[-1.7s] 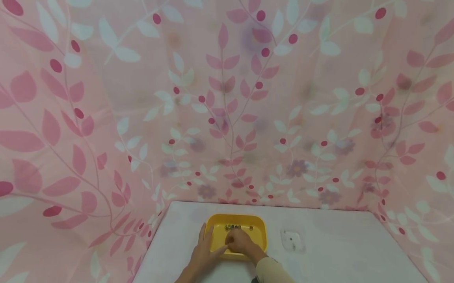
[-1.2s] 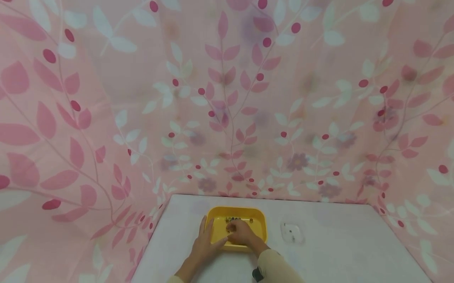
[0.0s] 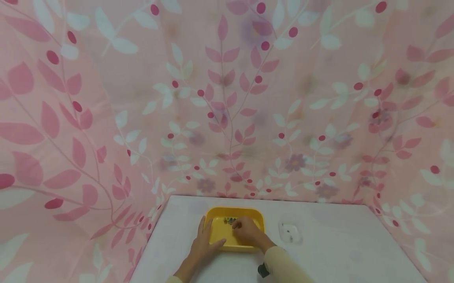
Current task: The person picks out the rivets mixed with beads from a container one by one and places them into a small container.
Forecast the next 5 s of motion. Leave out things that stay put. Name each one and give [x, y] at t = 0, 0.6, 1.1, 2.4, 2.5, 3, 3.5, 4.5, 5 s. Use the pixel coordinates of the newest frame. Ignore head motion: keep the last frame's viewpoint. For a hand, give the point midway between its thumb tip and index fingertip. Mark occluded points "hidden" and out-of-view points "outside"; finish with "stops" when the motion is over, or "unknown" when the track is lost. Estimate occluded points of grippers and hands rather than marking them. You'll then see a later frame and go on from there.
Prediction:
small metal rivet: [233, 226] [251, 209] [274, 210] [291, 215] [290, 215] [290, 216] [289, 216] hidden hidden
right hand: [231, 232] [249, 211] [273, 211] [290, 215] [290, 215] [290, 216] [289, 214] [259, 207] [245, 210]

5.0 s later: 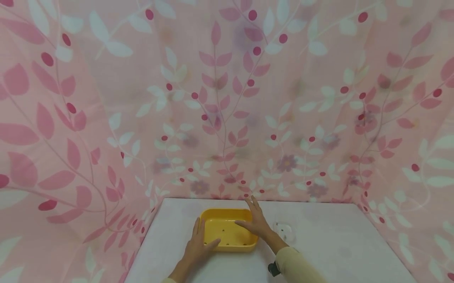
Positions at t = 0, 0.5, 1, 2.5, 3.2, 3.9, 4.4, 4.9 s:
small metal rivet: [223, 230] [223, 230] [223, 230] hidden [225, 230] [236, 221] [261, 212] [286, 214]
right hand: [238, 210] [230, 217] [224, 223] [223, 235] [223, 231] [235, 224] [261, 213] [285, 215]

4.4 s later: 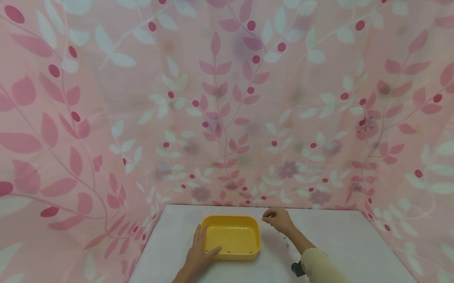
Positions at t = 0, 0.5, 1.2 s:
small metal rivet: [262, 219] [287, 221] [290, 229]
right hand: [262, 219] [287, 221] [290, 231]

